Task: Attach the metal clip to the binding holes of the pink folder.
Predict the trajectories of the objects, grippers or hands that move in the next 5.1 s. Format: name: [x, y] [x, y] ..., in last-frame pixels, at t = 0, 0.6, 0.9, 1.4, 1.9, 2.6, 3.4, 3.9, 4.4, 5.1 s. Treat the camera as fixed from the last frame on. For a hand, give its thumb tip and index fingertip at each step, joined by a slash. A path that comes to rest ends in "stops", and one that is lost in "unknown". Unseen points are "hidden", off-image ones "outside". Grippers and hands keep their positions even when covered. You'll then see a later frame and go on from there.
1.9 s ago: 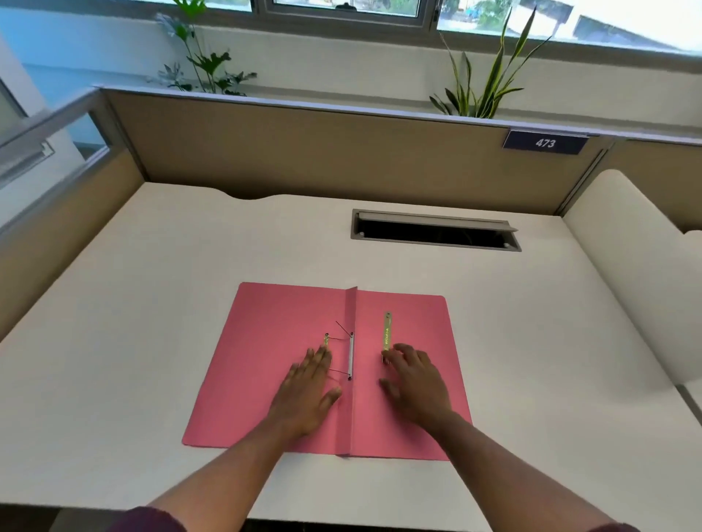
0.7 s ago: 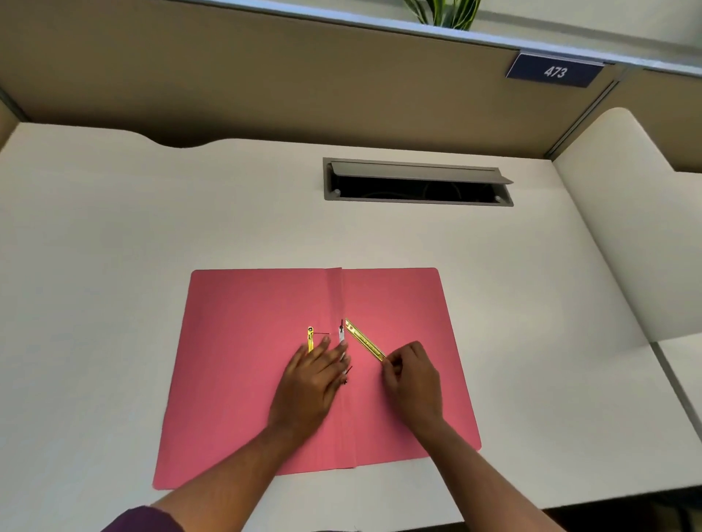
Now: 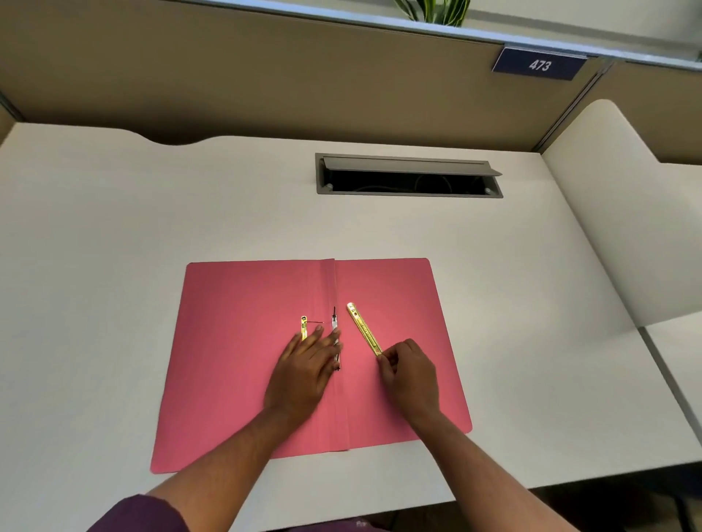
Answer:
gold metal clip bar: [365, 330] [372, 342] [367, 337] [350, 356] [344, 355] [346, 353] [337, 353] [348, 341] [346, 340] [332, 346]
left hand: [332, 359]/[341, 345] [332, 368]/[339, 357] [342, 370]/[345, 363] [346, 369]/[345, 367] [345, 368]/[343, 368] [345, 369]/[343, 367] [330, 357]/[333, 354] [334, 326]/[338, 317] [330, 327]/[339, 319] [338, 347]/[334, 346]
right hand: [383, 357]/[387, 359] [387, 370]/[388, 361] [376, 372]/[375, 364] [367, 381]/[366, 373] [364, 381]/[361, 373] [363, 381]/[357, 373] [354, 377]/[350, 372] [358, 374]/[355, 371] [360, 373]/[357, 371] [343, 375]/[345, 374]

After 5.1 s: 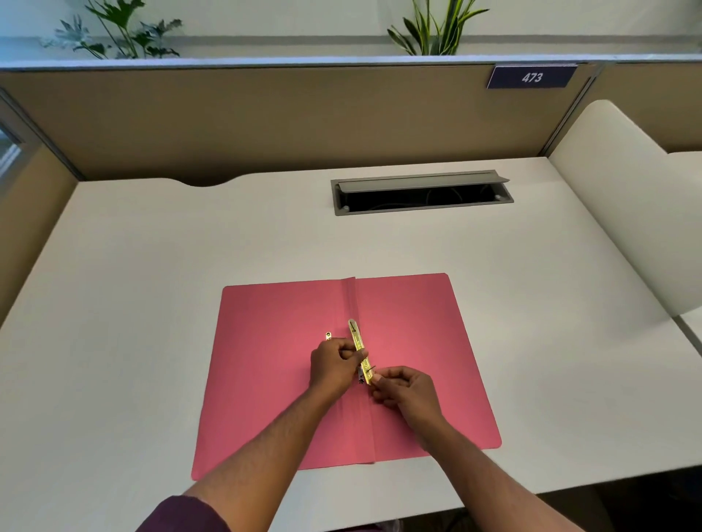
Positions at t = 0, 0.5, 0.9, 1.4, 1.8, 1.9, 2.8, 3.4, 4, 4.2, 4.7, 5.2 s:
left hand: [367, 353]/[362, 353] [354, 365]/[349, 344] [356, 374]/[363, 359] [356, 371]/[363, 360] [356, 373]/[362, 358] [357, 373]/[362, 360] [363, 371]/[363, 355] [361, 370]/[362, 355] [356, 371]/[361, 361] stops
right hand: [374, 379]/[375, 379] [377, 382]/[378, 380] [363, 383]/[361, 366] [366, 384]/[364, 379] [367, 394]/[367, 389] [364, 388]/[370, 376] [367, 394]/[364, 392] [375, 399]/[372, 398] [377, 362]/[375, 356] [368, 338]/[364, 331] [359, 336]/[353, 332] [357, 327]/[356, 322]

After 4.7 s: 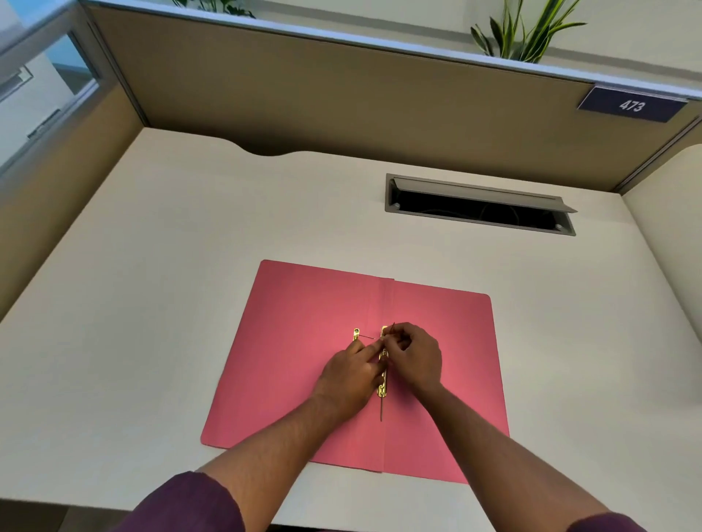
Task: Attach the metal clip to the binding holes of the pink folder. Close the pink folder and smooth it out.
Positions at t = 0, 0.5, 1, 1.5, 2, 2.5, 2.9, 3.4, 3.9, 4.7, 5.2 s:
pink folder: [375, 367] [375, 367] [375, 367] [375, 367] [375, 367] [375, 367] [375, 367] [383, 357] [385, 362] [443, 353] [441, 356]
gold metal clip bar: [383, 361] [384, 356] [386, 356] [388, 360] [404, 369] [404, 369] [404, 369] [404, 369] [404, 369] hidden hidden
left hand: [380, 373]/[385, 359] [378, 378]/[384, 360] [377, 376]/[384, 360] [379, 379]/[387, 354] [372, 389]/[381, 350] [363, 382]/[361, 342] [281, 381]/[249, 351] [263, 388]/[234, 372] [207, 336]/[243, 342] [401, 379]/[405, 382] [389, 416]/[395, 386]
right hand: [388, 339]/[383, 334] [387, 330]/[387, 324] [392, 325]/[393, 321] [395, 337]/[393, 329] [412, 393]/[418, 358] [417, 374]/[420, 337] [449, 385]/[464, 357] [468, 397]/[493, 369] [482, 396]/[495, 375] [533, 396]/[515, 387] [508, 405]/[508, 388]

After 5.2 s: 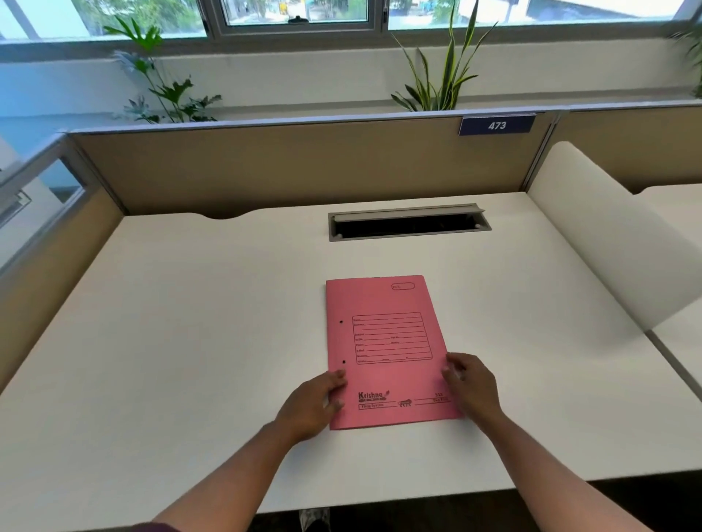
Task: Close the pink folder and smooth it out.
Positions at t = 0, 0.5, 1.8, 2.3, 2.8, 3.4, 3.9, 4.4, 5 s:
pink folder: [387, 346] [389, 342] [389, 342] [389, 342] [388, 340] [370, 335] [342, 316] [300, 275] [284, 253]
left hand: [342, 399]/[346, 374] [345, 398]/[339, 340] [346, 394]/[342, 333] [351, 388]/[330, 350] [344, 377]/[333, 359] [320, 371]/[323, 366] [290, 352]/[295, 351] [249, 301]/[249, 305] [240, 267]/[238, 270]
right hand: [445, 371]/[445, 358] [373, 376]/[373, 343] [345, 298]/[345, 283] [426, 354]/[444, 347] [448, 370]/[453, 349] [424, 356]/[418, 362] [388, 339]/[389, 343] [335, 294]/[344, 296] [309, 265]/[319, 267]

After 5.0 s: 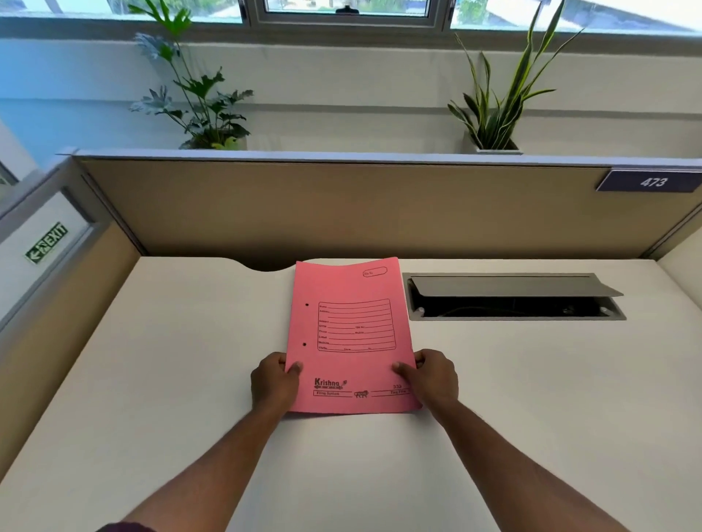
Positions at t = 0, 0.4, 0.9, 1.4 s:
left hand: [297, 361]/[293, 364] [303, 353]/[292, 350] [309, 349]/[293, 341] [311, 368]/[291, 347]
right hand: [392, 365]/[406, 369] [395, 349]/[418, 364] [396, 345]/[420, 353] [403, 351]/[421, 356]

